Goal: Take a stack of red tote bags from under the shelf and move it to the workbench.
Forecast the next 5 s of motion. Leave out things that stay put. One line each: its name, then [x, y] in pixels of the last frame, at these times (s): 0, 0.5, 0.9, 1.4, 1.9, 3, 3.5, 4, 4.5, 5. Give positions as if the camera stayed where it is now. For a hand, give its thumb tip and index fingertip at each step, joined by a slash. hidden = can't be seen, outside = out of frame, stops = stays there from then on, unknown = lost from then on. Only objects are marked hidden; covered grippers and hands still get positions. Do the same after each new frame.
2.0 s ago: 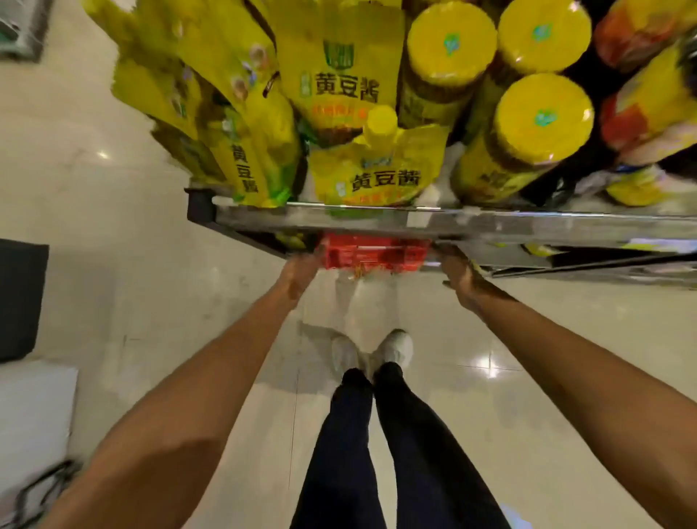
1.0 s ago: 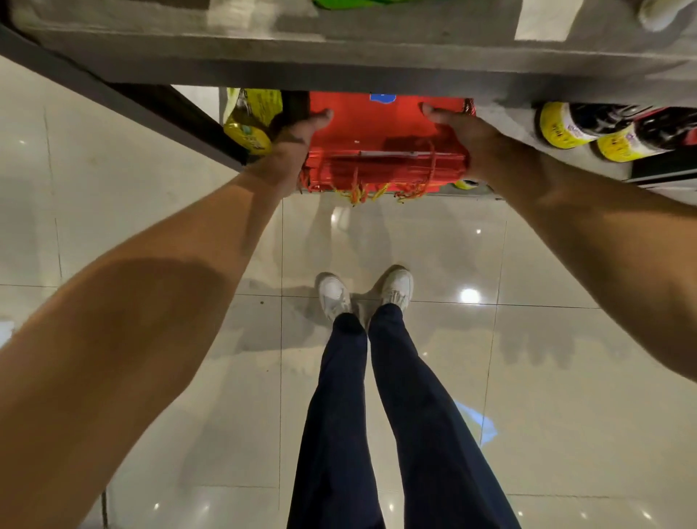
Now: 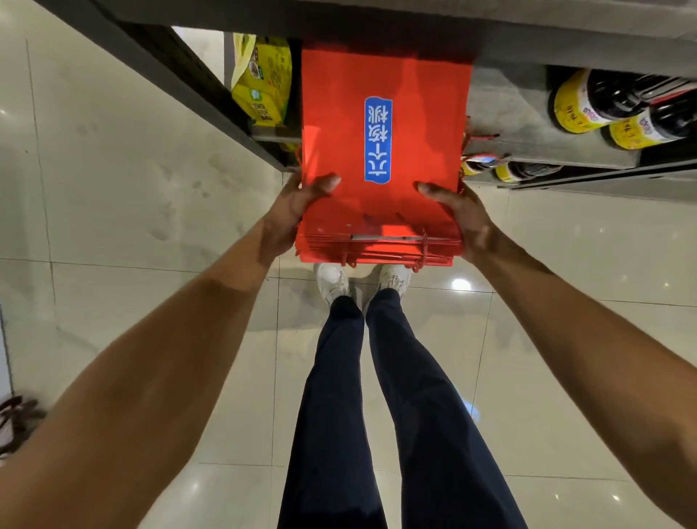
stack of red tote bags: [381, 158] [379, 284] outside hidden hidden hidden hidden hidden hidden hidden
red tote bag with blue label: [381, 142] [372, 280] outside hidden hidden hidden hidden hidden hidden hidden
left hand: [338, 186]/[338, 178] [329, 341]/[316, 316] outside unknown
right hand: [416, 195]/[417, 179] [448, 341]/[445, 286] outside/[299, 499] unknown

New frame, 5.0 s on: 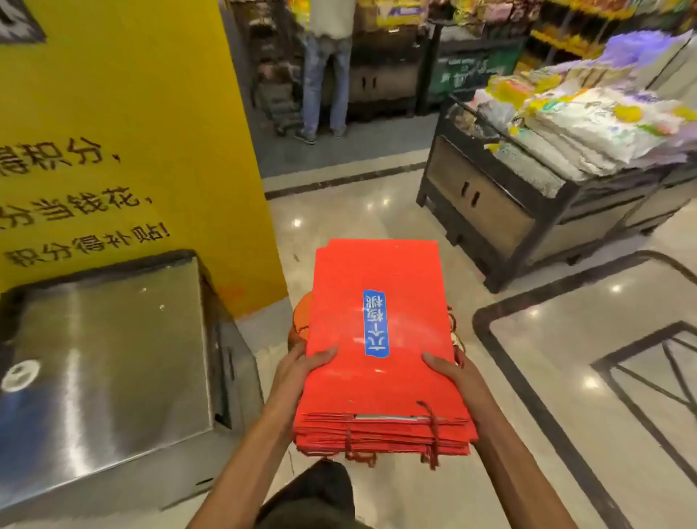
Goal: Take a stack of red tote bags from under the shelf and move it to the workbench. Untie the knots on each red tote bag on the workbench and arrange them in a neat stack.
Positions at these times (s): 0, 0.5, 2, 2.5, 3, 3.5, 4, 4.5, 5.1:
stack of red tote bags: [381, 349] [296, 303] [126, 438] [123, 434] [116, 440] [138, 430] stops
red tote bag with blue label: [378, 324] [279, 272] [78, 428] [69, 428] [60, 422] [65, 408] [104, 412] [127, 386] [135, 392]
left hand: [338, 354]/[334, 340] [263, 311]/[255, 312] [104, 462]/[109, 483] [95, 456]/[107, 472] [64, 478]/[75, 523] [141, 414]/[132, 429] [151, 419]/[133, 428] [167, 399]/[152, 402] [178, 396]/[168, 398]
right hand: [420, 358]/[426, 341] [325, 272]/[319, 265] [120, 381]/[123, 385] [114, 384]/[114, 378] [85, 375]/[100, 376] [172, 346]/[162, 362] [113, 395]/[109, 390] [148, 356]/[149, 361] [141, 369]/[141, 367]

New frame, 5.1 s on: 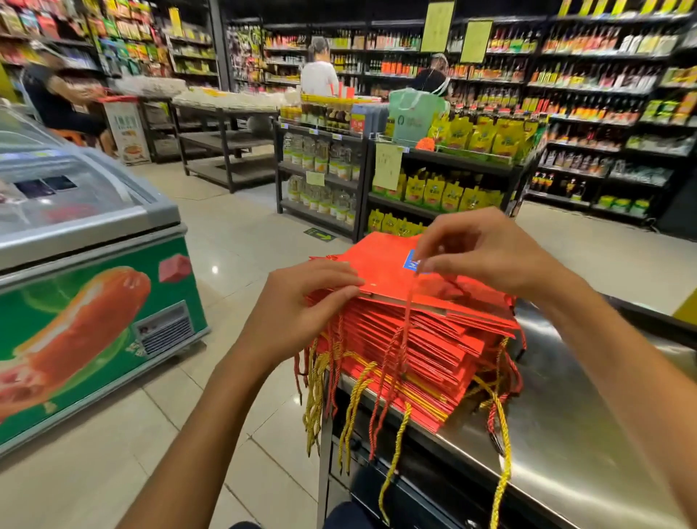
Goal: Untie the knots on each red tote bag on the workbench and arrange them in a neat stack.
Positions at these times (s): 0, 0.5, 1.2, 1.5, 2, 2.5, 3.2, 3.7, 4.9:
red tote bag with blue label: [401, 267] [415, 288] [414, 298] [410, 303] [418, 308] [426, 298] [422, 297] [418, 296] [354, 229]
left hand: [351, 288]/[359, 278] [350, 306]/[350, 294] [358, 314]/[346, 295] [358, 316]/[345, 296] [348, 303]/[344, 292] [347, 276]/[343, 266] [361, 284]/[367, 273] [350, 289]/[334, 284] [380, 234]/[371, 206]
right hand: [421, 269]/[417, 261] [413, 315]/[386, 294] [385, 299]/[366, 292] [378, 296]/[367, 295] [366, 292]/[358, 298] [373, 289]/[361, 287] [377, 271]/[359, 271] [376, 284]/[368, 282] [382, 232]/[366, 222]

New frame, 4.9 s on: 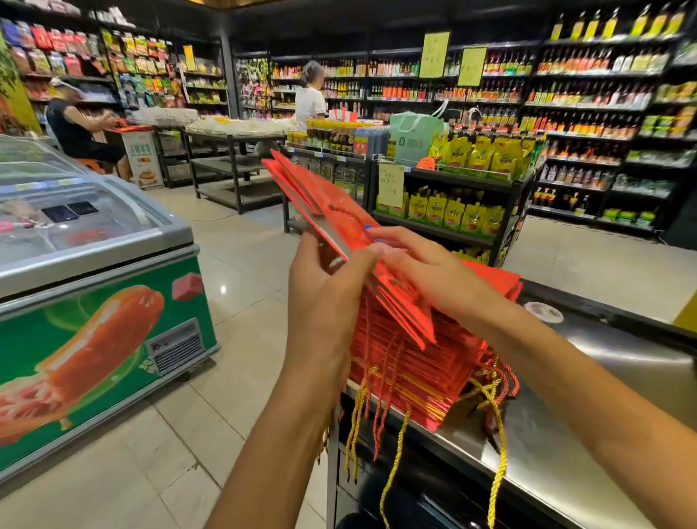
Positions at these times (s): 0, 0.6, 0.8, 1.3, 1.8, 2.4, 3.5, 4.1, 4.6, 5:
red tote bag with blue label: [354, 242] [415, 282] [414, 299] [394, 312] [406, 301] [408, 315] [409, 309] [404, 303] stops
left hand: [374, 245]/[366, 221] [424, 336]/[430, 302] [419, 326]/[397, 287] [317, 311]/[311, 311] [319, 321]/[325, 311] [335, 326]/[335, 312] [339, 294]/[337, 285] [349, 286]/[347, 288] [348, 294]/[354, 290] [342, 300]/[334, 287]
right hand: [378, 245]/[364, 236] [437, 268]/[433, 261] [431, 299]/[415, 284] [340, 308]/[337, 304] [446, 282]/[436, 268] [332, 299]/[330, 296] [366, 305]/[343, 286] [372, 288]/[341, 247] [370, 291]/[340, 266] [367, 286]/[363, 285]

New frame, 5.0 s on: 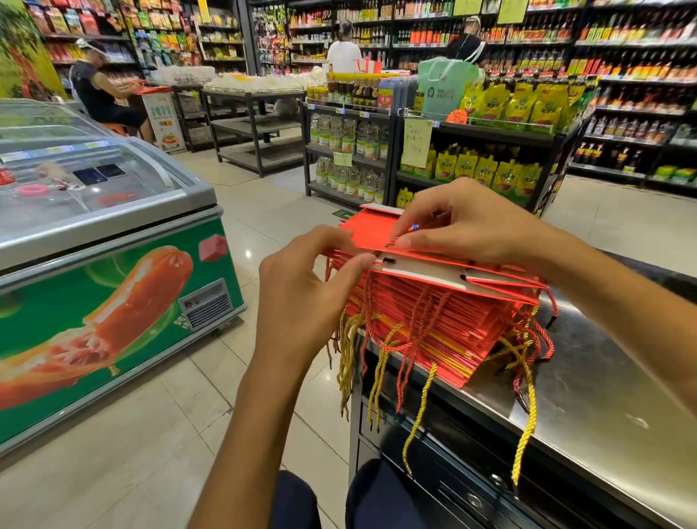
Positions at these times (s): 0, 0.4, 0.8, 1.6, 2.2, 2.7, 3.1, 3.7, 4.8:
red tote bag with blue label: [436, 256] [435, 259] [432, 248] [504, 247] outside [696, 399] [670, 379] [640, 387] [640, 387]
red tote bag with blue label: hidden hidden hidden hidden [465, 235] [465, 235] [465, 235] [485, 241] [436, 253]
left hand: [368, 253]/[359, 239] [367, 263]/[365, 257] [336, 203]/[333, 205] [411, 218]/[398, 220] [614, 320]/[603, 313] [630, 347]/[606, 319] [654, 384]/[608, 340] [478, 230]/[483, 217] [424, 303]/[434, 284]
right hand: [395, 240]/[390, 239] [397, 224]/[396, 224] [464, 222]/[471, 219] [550, 232]/[557, 251] outside outside [661, 382]/[694, 366] [531, 305]/[533, 296] [454, 248]/[438, 239]

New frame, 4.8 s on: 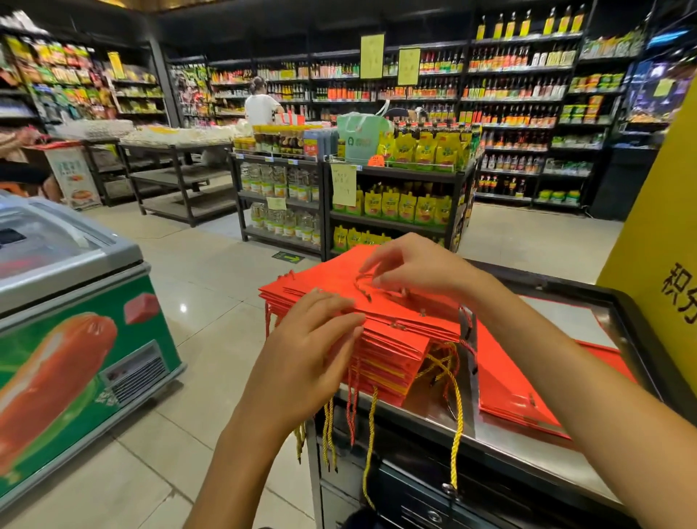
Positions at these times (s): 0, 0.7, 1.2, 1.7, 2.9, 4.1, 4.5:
red tote bag with blue label: [365, 286] [380, 287] [380, 294] [379, 293] [385, 290] [381, 292] [379, 289]
left hand: [354, 333]/[361, 314] [302, 286]/[310, 277] [301, 299]/[309, 289] [301, 293]/[307, 286] [312, 266]/[310, 268] [296, 280]/[297, 272] [303, 296]/[309, 281]
right hand: [376, 280]/[362, 274] [353, 275]/[353, 274] [329, 284]/[322, 282] [329, 287]/[320, 288] [335, 256]/[300, 242] [333, 283]/[314, 286] [328, 269]/[325, 270]

